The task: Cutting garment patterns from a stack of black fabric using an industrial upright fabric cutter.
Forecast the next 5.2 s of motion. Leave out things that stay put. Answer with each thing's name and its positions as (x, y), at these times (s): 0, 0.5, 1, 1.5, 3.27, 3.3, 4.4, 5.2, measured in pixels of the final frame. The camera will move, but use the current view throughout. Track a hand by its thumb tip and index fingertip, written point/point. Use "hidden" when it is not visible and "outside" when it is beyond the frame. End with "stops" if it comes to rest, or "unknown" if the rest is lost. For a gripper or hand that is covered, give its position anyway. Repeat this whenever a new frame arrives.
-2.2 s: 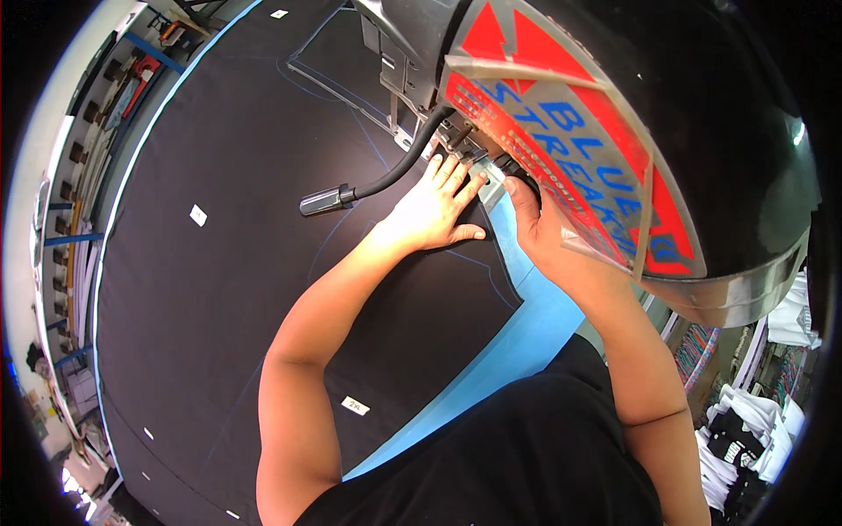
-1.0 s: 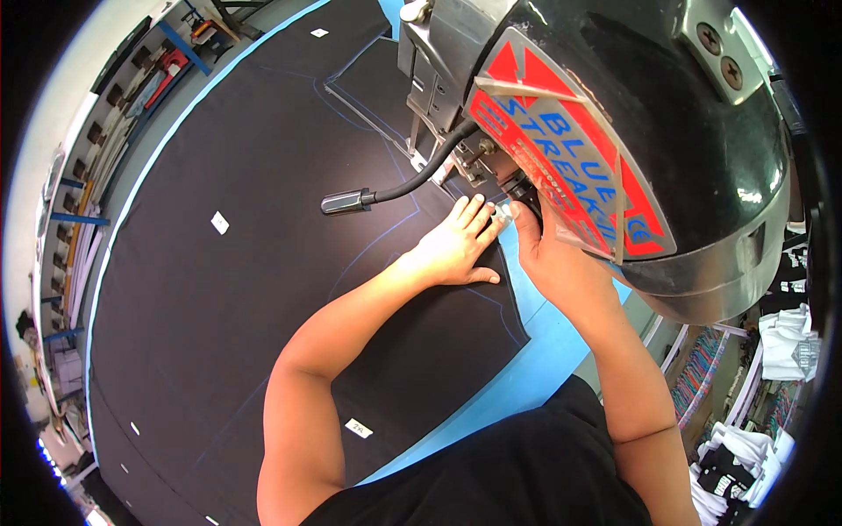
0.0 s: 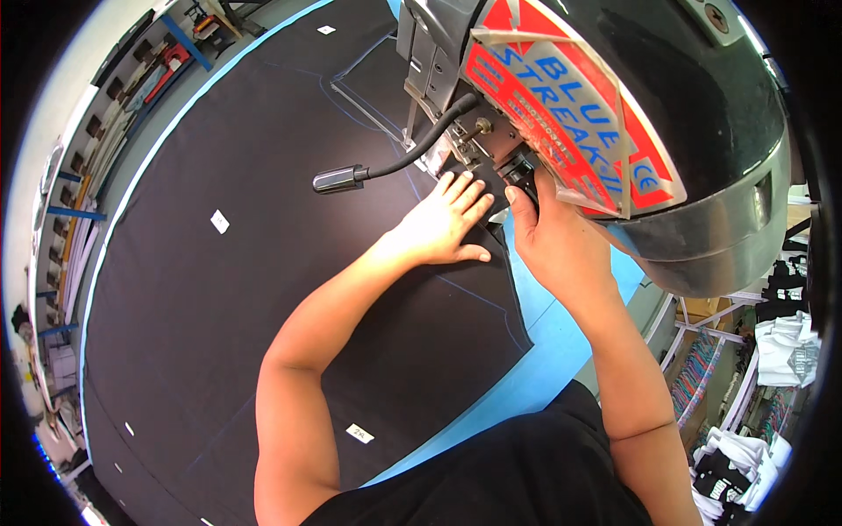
upright fabric cutting machine: (585, 125) (579, 116) (567, 98) (552, 79) (521, 54) (521, 54) (492, 25) (465, 14)
right hand: (507, 203)/(532, 175) (501, 195)/(524, 175) (494, 176)/(509, 159) (484, 164)/(503, 152) (459, 130)/(483, 133) (458, 129)/(482, 131) (436, 110)/(466, 116) (423, 95)/(455, 105)

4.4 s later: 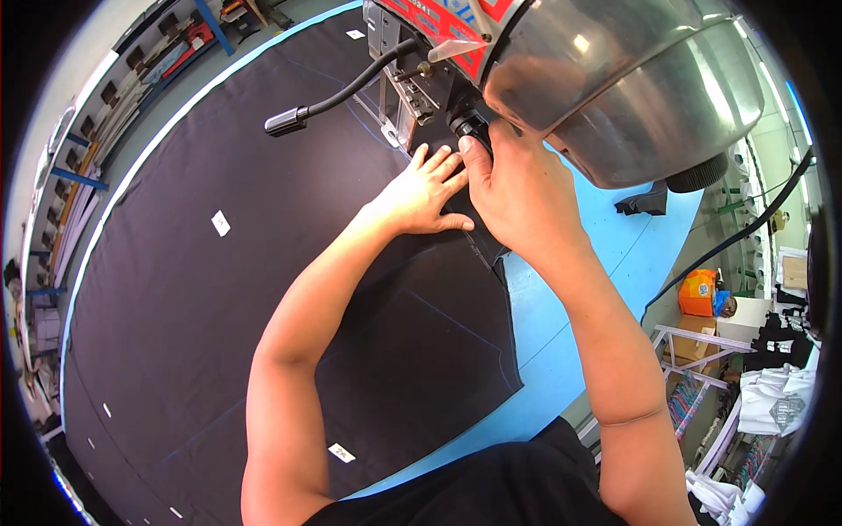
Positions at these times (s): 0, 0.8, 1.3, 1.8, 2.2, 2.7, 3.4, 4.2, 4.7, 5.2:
upright fabric cutting machine: (533, 59) (507, 43) (492, 32) (476, 28) (463, 23) (450, 15) (433, 8) (416, 3) outside outside
right hand: (462, 141)/(490, 151) (450, 122)/(481, 136) (440, 112)/(471, 127) (439, 105)/(462, 117) (429, 96)/(458, 102) (420, 88)/(450, 92) (403, 75)/(437, 79) (395, 65)/(426, 61) (390, 64)/(421, 62) (377, 75)/(364, 30)

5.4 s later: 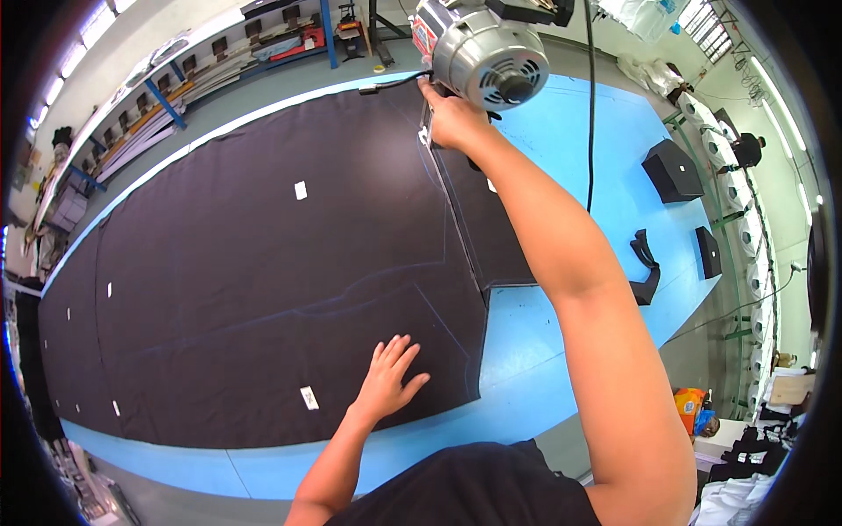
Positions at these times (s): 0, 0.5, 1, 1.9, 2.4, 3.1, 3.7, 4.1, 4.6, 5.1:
upright fabric cutting machine: (474, 59) (454, 97) stops
sleeve-shaped black fabric stack: (489, 217) (489, 217) (497, 209) (564, 235) stops
long black fabric offcut strip: (651, 276) (651, 276) (651, 276) (651, 276) (654, 284) (629, 306) (645, 320) (628, 379) (439, 472) outside
small black fabric scrap: hidden hidden hidden (486, 317) (466, 314) (492, 381) (521, 393) (494, 374) (446, 516) outside
left hand: (428, 378)/(418, 346) (456, 415)/(447, 393) (504, 427)/(489, 412) (536, 390)/(520, 378) (469, 324)/(456, 305) (488, 390)/(487, 374) (523, 389)/(515, 381) (509, 384)/(501, 381) (443, 522)/(447, 515) outside
right hand: (438, 124)/(420, 82) (596, 273)/(586, 280) (487, 256)/(490, 270) (594, 249)/(591, 241) (630, 245)/(637, 226) (631, 329)/(639, 300) (660, 338)/(644, 323) (650, 416)/(630, 394) (477, 525)/(451, 514) outside

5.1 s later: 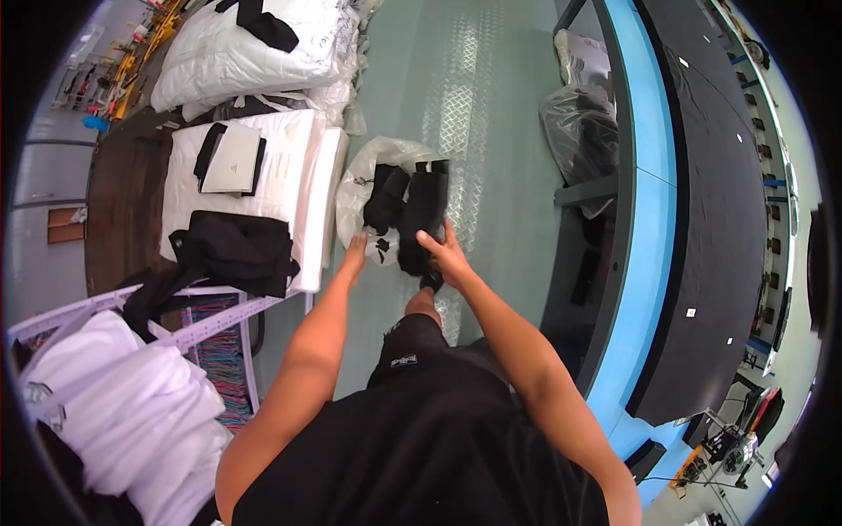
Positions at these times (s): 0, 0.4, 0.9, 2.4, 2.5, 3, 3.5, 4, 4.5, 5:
upright fabric cutting machine: (730, 450) (730, 450) (730, 450) (730, 450) (730, 450) (730, 450) (730, 450) (730, 450) (736, 460) (725, 470)
sleeve-shaped black fabric stack: (645, 460) (645, 460) (645, 460) (645, 460) (645, 460) (628, 478) (617, 492) (617, 512) stops
long black fabric offcut strip: (424, 217) (396, 191) (396, 191) hidden hidden hidden hidden hidden hidden hidden
left hand: (365, 233)/(358, 236) (366, 306)/(359, 308) (433, 249)/(432, 244) (638, 392)/(640, 385) (638, 402)/(640, 395) (641, 443)/(649, 428) (620, 466)/(632, 453) (630, 458)/(632, 451) (679, 402)/(689, 394) (674, 404)/(686, 395)
right hand: (424, 235)/(440, 223) (497, 292)/(511, 291) (493, 393)/(495, 394) (590, 492)/(587, 493) (593, 488)/(592, 493) (591, 472)/(609, 480) (576, 495)/(593, 499) (616, 502)/(625, 501) (721, 436)/(717, 434) (703, 455)/(697, 458)

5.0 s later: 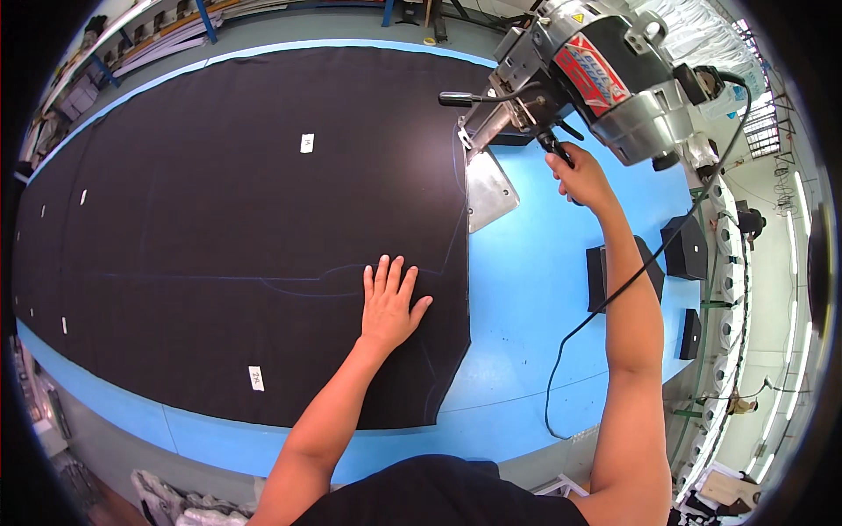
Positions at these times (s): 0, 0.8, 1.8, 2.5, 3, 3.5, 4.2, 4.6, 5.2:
upright fabric cutting machine: (585, 89) (607, 112) (606, 106) (599, 108) (592, 104) (586, 101) (575, 97) stops
left hand: (429, 298)/(412, 269) (546, 135)/(542, 138) (453, 160)/(448, 135) (455, 163)/(452, 138) unknown
right hand: (545, 155)/(552, 163) (544, 169)/(557, 172) (549, 160)/(561, 171) (544, 153)/(558, 158) (544, 143)/(554, 152) (541, 134)/(551, 145) (540, 128)/(549, 139) (538, 123)/(546, 136) (535, 120)/(542, 132)

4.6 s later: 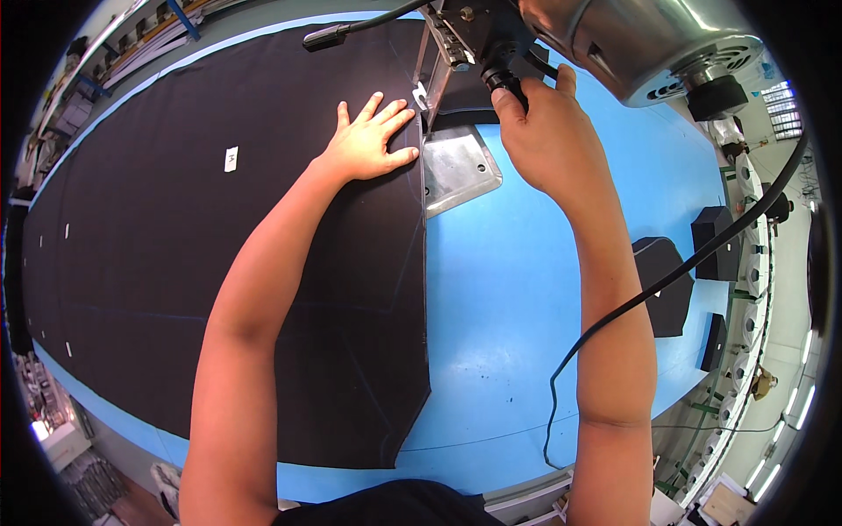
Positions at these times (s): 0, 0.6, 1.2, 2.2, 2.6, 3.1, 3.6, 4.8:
upright fabric cutting machine: (546, 33) (542, 27) (535, 21) (535, 5) (537, 2) (539, 11) (532, 17) (517, 12)
right hand: (504, 90)/(525, 108) (500, 85)/(519, 103) (494, 79)/(515, 95) (527, 65)/(527, 68) (604, 223)/(640, 170) (492, 78)/(519, 78) (489, 77)/(518, 83) (480, 66)/(513, 70)

